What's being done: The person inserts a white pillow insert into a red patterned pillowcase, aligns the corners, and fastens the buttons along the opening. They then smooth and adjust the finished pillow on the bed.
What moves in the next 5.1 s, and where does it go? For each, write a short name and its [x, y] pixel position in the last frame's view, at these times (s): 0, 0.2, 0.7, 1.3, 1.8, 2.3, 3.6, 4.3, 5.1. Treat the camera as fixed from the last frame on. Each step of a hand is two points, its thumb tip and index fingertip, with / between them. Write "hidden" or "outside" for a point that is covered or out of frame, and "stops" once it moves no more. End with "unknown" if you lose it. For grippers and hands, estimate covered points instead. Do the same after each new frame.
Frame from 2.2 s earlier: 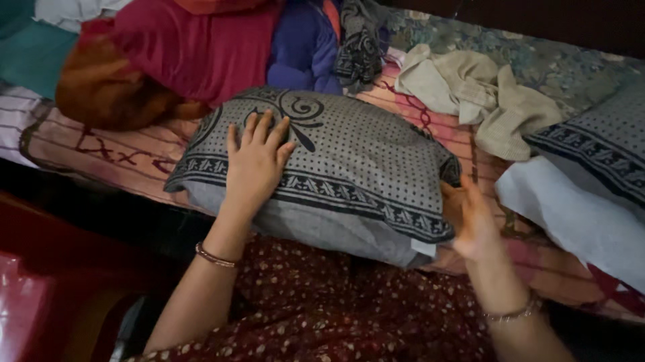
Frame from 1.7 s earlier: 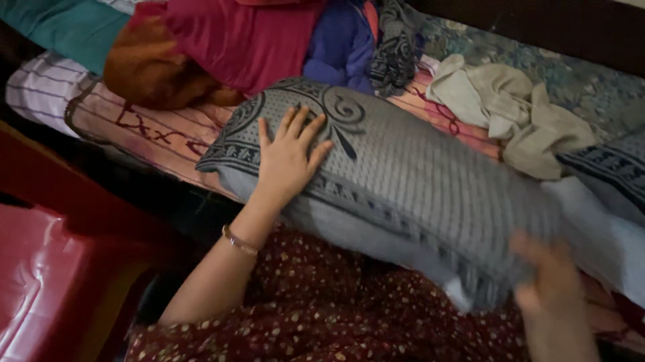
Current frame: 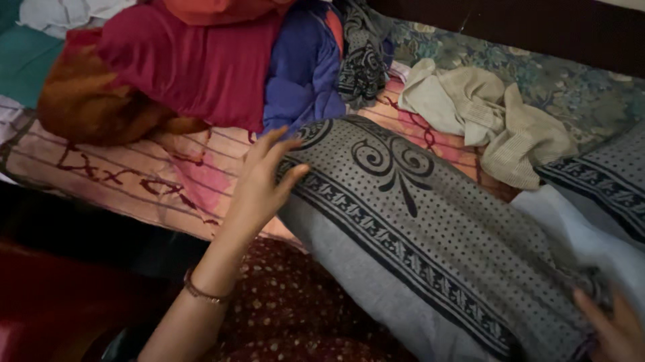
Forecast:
grey patterned pillow: [433, 236] [426, 247] [414, 239] [408, 241] [403, 237] [404, 242] [407, 246] [410, 240] [403, 239]
left hand: [306, 168]/[297, 140] [389, 163]/[383, 125] [386, 238]/[395, 198] [404, 170]/[402, 143] [371, 147]/[363, 124] [326, 131]/[314, 112] [302, 127]/[299, 127] [304, 130]/[301, 124] [308, 128]/[304, 120]
right hand: [615, 247]/[625, 239] [591, 283]/[600, 277] [562, 178]/[596, 144] [421, 160]/[431, 127] [441, 181]/[452, 163] outside/[644, 165] [322, 225]/[332, 175] [324, 170]/[325, 142] [364, 144]/[373, 124]

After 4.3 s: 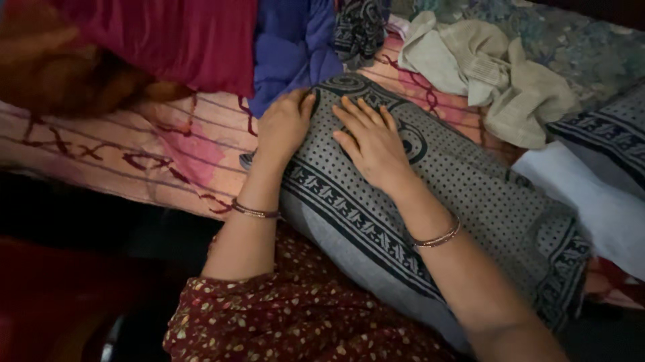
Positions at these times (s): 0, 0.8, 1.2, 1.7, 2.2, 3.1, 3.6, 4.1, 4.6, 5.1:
grey patterned pillow: [418, 201] [410, 201] [412, 202] [413, 206] [408, 191] [420, 205] [395, 207] [431, 107] [406, 113] [402, 125]
left hand: [311, 93]/[306, 87] [316, 90]/[310, 82] [315, 93]/[309, 84] [421, 84]/[402, 31] [402, 130]/[391, 96] [340, 81]/[320, 78] [292, 93]/[291, 113] [264, 90]/[256, 84] [303, 117]/[265, 91] [369, 108]/[351, 62]
right hand: [335, 131]/[335, 104] [373, 108]/[380, 88] [503, 81]/[509, 66] [417, 129]/[421, 109] [421, 125]/[420, 111] [509, 173]/[521, 161] [520, 181]/[526, 171] unknown

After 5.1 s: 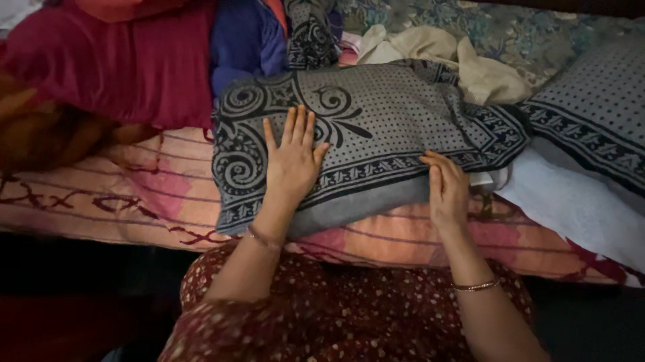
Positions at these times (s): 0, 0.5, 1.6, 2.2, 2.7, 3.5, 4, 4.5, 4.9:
grey patterned pillow: [363, 141] [366, 138] [390, 147] [373, 138] [357, 165] [362, 162] [362, 165] [371, 168] [365, 174]
left hand: [327, 130]/[304, 93] [346, 152]/[328, 118] [243, 94]/[246, 114] [233, 81]/[242, 94] [224, 63]/[234, 77] [236, 100]/[230, 103] [245, 86]/[236, 91] [238, 82]/[230, 84] [250, 95]/[245, 95]
right hand: [436, 168]/[427, 161] [524, 51]/[481, 35] [290, 196]/[285, 151] [251, 220]/[246, 211] [280, 299]/[280, 293] [363, 199]/[365, 200] [415, 185]/[424, 164] [436, 240]/[428, 232] [433, 200]/[434, 202]

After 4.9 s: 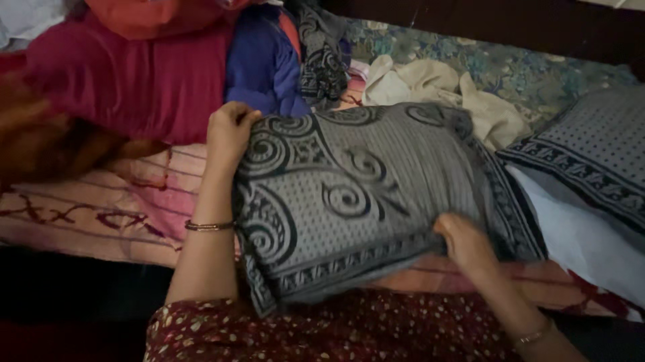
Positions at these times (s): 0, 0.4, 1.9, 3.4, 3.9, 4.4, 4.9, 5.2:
grey patterned pillow: [373, 201] [383, 183] [355, 184] outside outside outside [569, 128] [569, 128]
left hand: [256, 115]/[251, 115] [263, 124]/[260, 121] [269, 193]/[238, 159] [549, 35]/outside [613, 46]/[603, 11] [610, 57]/[601, 42] [480, 165]/[471, 129] [344, 170]/[336, 150]
right hand: [439, 230]/[440, 231] [347, 226]/[356, 210] [441, 173]/[472, 155] unknown

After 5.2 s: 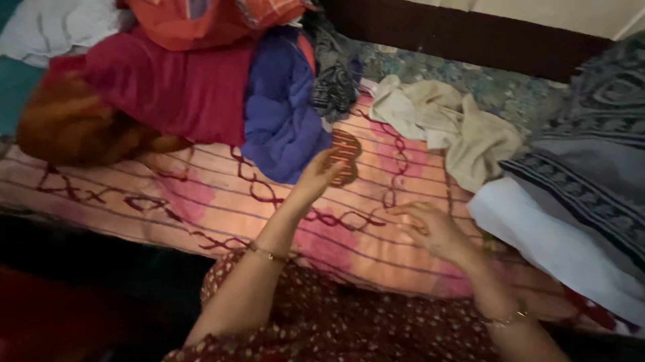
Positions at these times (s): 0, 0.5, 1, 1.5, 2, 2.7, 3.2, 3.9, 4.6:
red and plaid buttoned pillowcase: [212, 20] [212, 20] [249, 26] [299, 132] [307, 139] [372, 168] [449, 153] [360, 209] [375, 193]
white pillow insert: hidden hidden hidden outside outside [276, 89] [340, 188] [384, 268] [384, 268]
left hand: [345, 166]/[341, 150] [247, 93]/[236, 81] [298, 100]/[300, 97] [301, 102]/[310, 92] [219, 15]/[212, 2] [314, 164]/[314, 166] [395, 286]/[401, 272] [365, 201]/[363, 177] [305, 153]/[303, 152]
right hand: [402, 228]/[397, 213] [356, 203]/[355, 188] [357, 191]/[355, 184] [364, 207]/[365, 200] [357, 203]/[356, 200] [382, 191]/[382, 185] [439, 136]/[425, 127] [405, 206]/[422, 194] [456, 186]/[459, 181]

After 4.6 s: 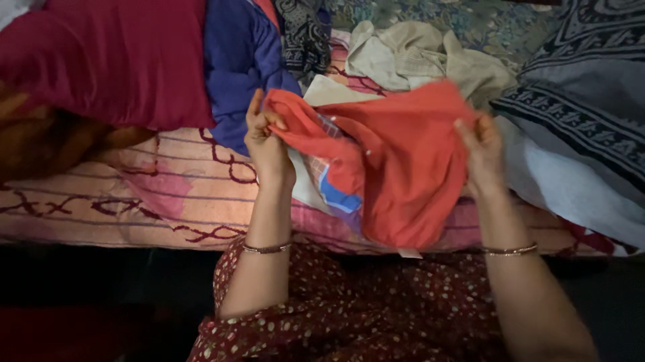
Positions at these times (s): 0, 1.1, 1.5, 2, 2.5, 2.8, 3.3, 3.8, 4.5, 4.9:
red and plaid buttoned pillowcase: [378, 161] [366, 159] [368, 162] [366, 164] [362, 161] [363, 154] [361, 159] [362, 155] stops
left hand: [285, 126]/[282, 127] [272, 150]/[265, 144] [294, 146]/[275, 133] [289, 144]/[288, 120] [312, 159]/[314, 148] [310, 172]/[315, 163] [332, 164]/[330, 157] [358, 172]/[357, 166] [355, 178]/[357, 168] [359, 180]/[359, 173]
right hand: [460, 128]/[462, 120] [429, 149]/[442, 133] [448, 123]/[450, 115] [442, 126]/[444, 108] [362, 185]/[346, 172] [360, 173]/[351, 157] [367, 168]/[363, 164] [369, 168]/[374, 158] [369, 180]/[371, 166] [367, 180]/[366, 166]

